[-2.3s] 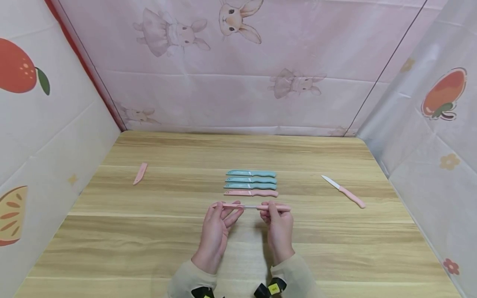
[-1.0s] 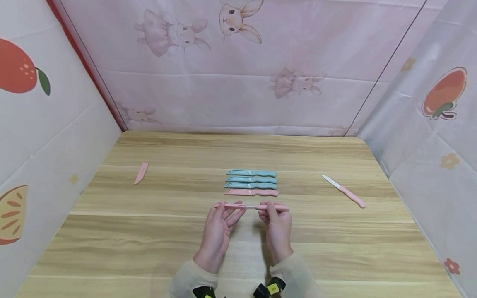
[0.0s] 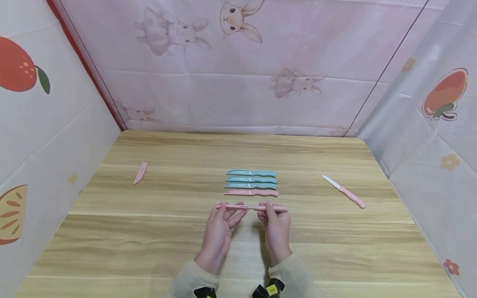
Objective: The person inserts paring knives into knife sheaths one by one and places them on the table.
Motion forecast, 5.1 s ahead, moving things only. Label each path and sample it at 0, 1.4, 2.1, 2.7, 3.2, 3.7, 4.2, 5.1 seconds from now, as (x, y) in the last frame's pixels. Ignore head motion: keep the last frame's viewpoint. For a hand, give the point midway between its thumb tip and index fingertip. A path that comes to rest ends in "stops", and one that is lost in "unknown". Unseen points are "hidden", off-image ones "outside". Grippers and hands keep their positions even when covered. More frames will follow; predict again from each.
pink-handled paring knife: (262, 209) (261, 209) (261, 209) (260, 207) (260, 196) (260, 192) (256, 199) (256, 199)
pink knife sheath: (237, 206) (238, 207) (239, 207) (240, 205) (237, 196) (238, 190) (237, 199) (237, 199)
left hand: (223, 202) (224, 203) (226, 203) (228, 200) (220, 195) (223, 193) (224, 204) (147, 170)
right hand: (262, 202) (261, 203) (261, 203) (263, 202) (279, 195) (277, 197) (269, 202) (301, 195)

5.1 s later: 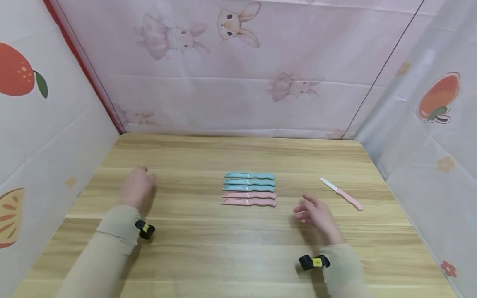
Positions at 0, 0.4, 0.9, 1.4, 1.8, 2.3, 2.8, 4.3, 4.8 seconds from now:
pink-handled paring knife: (341, 193) (341, 193) (342, 193) (344, 192) (346, 191) (293, 205) (280, 209) (274, 209) (273, 209)
pink knife sheath: (140, 174) (141, 173) (155, 169) (191, 179) (205, 195) (224, 205) (233, 208) stops
left hand: (145, 173) (137, 177) (153, 168) (187, 179) (194, 188) (212, 201) (219, 204) stops
right hand: (299, 197) (322, 195) (348, 196) unknown

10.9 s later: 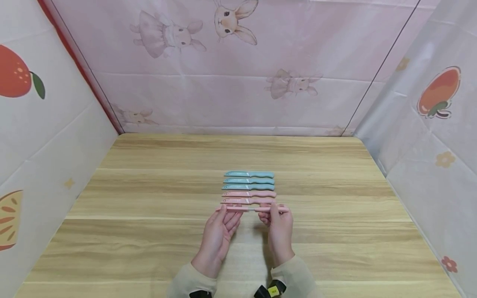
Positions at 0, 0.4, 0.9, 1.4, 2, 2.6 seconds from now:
pink-handled paring knife: (263, 209) (263, 210) (262, 210) (261, 210) (259, 208) (255, 201)
left hand: (225, 203) (225, 203) (226, 204) (227, 205) (228, 203) (214, 199)
right hand: (267, 203) (266, 203) (265, 204) (265, 205) (266, 203) (277, 199)

